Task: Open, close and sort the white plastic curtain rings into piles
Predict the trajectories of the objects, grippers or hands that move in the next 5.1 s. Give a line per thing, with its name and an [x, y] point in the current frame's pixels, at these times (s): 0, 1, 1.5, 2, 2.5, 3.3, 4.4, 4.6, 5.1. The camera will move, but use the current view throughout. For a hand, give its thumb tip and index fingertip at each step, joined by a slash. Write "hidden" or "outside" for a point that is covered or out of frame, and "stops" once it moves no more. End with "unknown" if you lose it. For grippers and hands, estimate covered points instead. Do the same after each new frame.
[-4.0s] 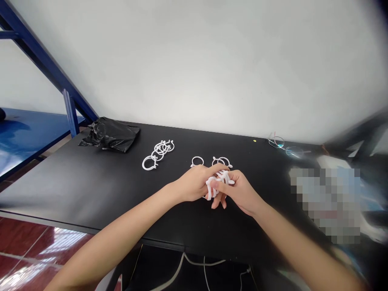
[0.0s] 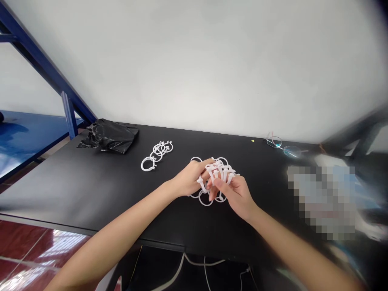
bunch of white curtain rings: [218, 174] [224, 165] [219, 168] [152, 154] [155, 157] [150, 159] stops
left hand: [211, 175]/[215, 176] [210, 164]/[198, 175] [216, 171]/[216, 174] [158, 155]/[153, 158] [154, 152]/[151, 146] [177, 169]/[181, 172] [193, 172]/[197, 169] [194, 168]/[197, 166] [211, 171]/[204, 172]
right hand: [210, 181]/[209, 191] [215, 169]/[218, 186] [215, 172]/[217, 190] [221, 163]/[214, 161] [231, 154]/[226, 155] [219, 161]/[223, 164] [210, 173]/[208, 169] [211, 170]/[209, 171] [221, 164]/[222, 163]

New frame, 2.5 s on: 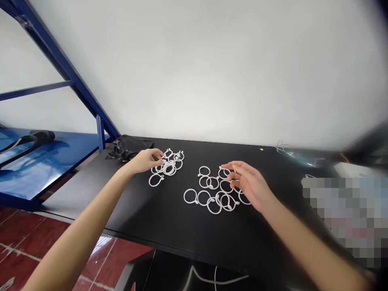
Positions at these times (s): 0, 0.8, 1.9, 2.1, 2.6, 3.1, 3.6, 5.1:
bunch of white curtain rings: [215, 179] [212, 179] [211, 184] [211, 182] [215, 182] [217, 187] [206, 184] [198, 178]
left hand: [166, 162]/[164, 157] [187, 178]/[190, 180] [201, 181]/[205, 178] [202, 177]/[205, 175] [217, 179]/[210, 181] [221, 187]/[222, 174] [217, 179]/[219, 176] [215, 167]/[229, 168]
right hand: [235, 163]/[231, 165] [227, 171]/[231, 173] [218, 182]/[216, 179] [219, 179]/[217, 180] [227, 173]/[228, 172] [222, 184]/[222, 182] [225, 182]/[225, 179] [225, 181]/[221, 178]

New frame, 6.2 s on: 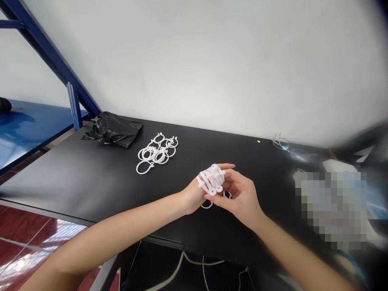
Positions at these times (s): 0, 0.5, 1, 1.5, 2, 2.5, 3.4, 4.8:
bunch of white curtain rings: [212, 179] [218, 184] [220, 185] [218, 188] [215, 188] [212, 182] [209, 183] [210, 189]
left hand: [228, 176]/[235, 168] [228, 185]/[236, 171] [217, 186]/[225, 173] [216, 194]/[223, 181] [215, 192]/[223, 182] [212, 181]/[219, 178] [217, 186]/[220, 181] [215, 190]/[217, 187]
right hand: [206, 197]/[211, 182] [211, 209]/[214, 198] [206, 196]/[210, 198] [207, 207]/[208, 202] [213, 190]/[206, 202] [221, 178]/[214, 190] [217, 184]/[221, 197] [222, 186]/[230, 206]

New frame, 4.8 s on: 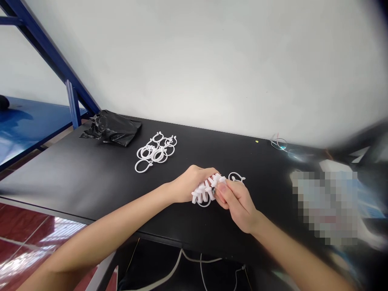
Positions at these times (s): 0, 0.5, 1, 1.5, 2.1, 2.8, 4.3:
bunch of white curtain rings: [207, 188] [207, 185] [208, 179] [216, 173] [219, 174] [222, 177] [224, 172]
left hand: [213, 188]/[215, 185] [214, 189]/[215, 187] [214, 187]/[221, 170] [199, 175]/[201, 179] [203, 177]/[203, 179] [211, 174]/[207, 180] [209, 173]/[199, 181]
right hand: [220, 184]/[227, 204] [221, 182]/[227, 203] [203, 190]/[204, 190] [216, 174]/[213, 187] [219, 173]/[217, 190] [222, 177]/[225, 199] [221, 169]/[222, 189]

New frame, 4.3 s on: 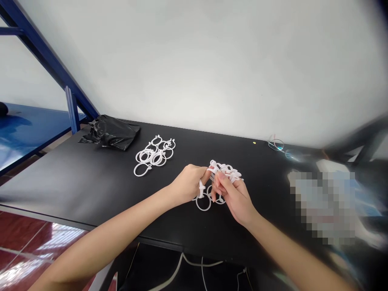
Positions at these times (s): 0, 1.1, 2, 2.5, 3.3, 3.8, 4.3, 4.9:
bunch of white curtain rings: [222, 174] [217, 177] [227, 168] [222, 174] [158, 153] [155, 153] stops
single white curtain ring: hidden hidden hidden hidden hidden [171, 151] [180, 150] [180, 150]
left hand: [207, 175]/[198, 184] [203, 168]/[207, 165] [212, 173]/[216, 168] [215, 171]/[211, 178] [160, 152]/[159, 154] [152, 151]/[157, 141] [152, 151]/[160, 137] [203, 201]/[201, 183]
right hand: [219, 171]/[220, 191] [200, 186]/[203, 189] [220, 171]/[221, 187] [212, 181]/[212, 189] [216, 164]/[210, 179] [179, 153]/[179, 157] [192, 155]/[189, 153] [234, 182]/[234, 176]

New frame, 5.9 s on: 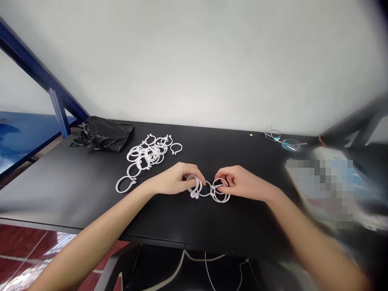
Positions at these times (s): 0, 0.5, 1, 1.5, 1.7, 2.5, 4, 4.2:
small bunch of white curtain rings: [208, 188] [211, 186] [201, 181] [194, 185] [194, 185] [192, 195] [193, 185] [194, 185]
left hand: [197, 181]/[206, 186] [200, 187]/[204, 187] [199, 176]/[201, 181] [203, 180]/[207, 167] [205, 180]/[208, 169] [214, 191]/[212, 164] [213, 180]/[226, 172] [215, 184]/[220, 167]
right hand: [220, 187]/[219, 187] [224, 177]/[221, 175] [214, 175]/[220, 172] [208, 182]/[205, 173] [206, 180]/[202, 173] [202, 205]/[198, 182] [200, 196]/[205, 191] [201, 197]/[204, 189]

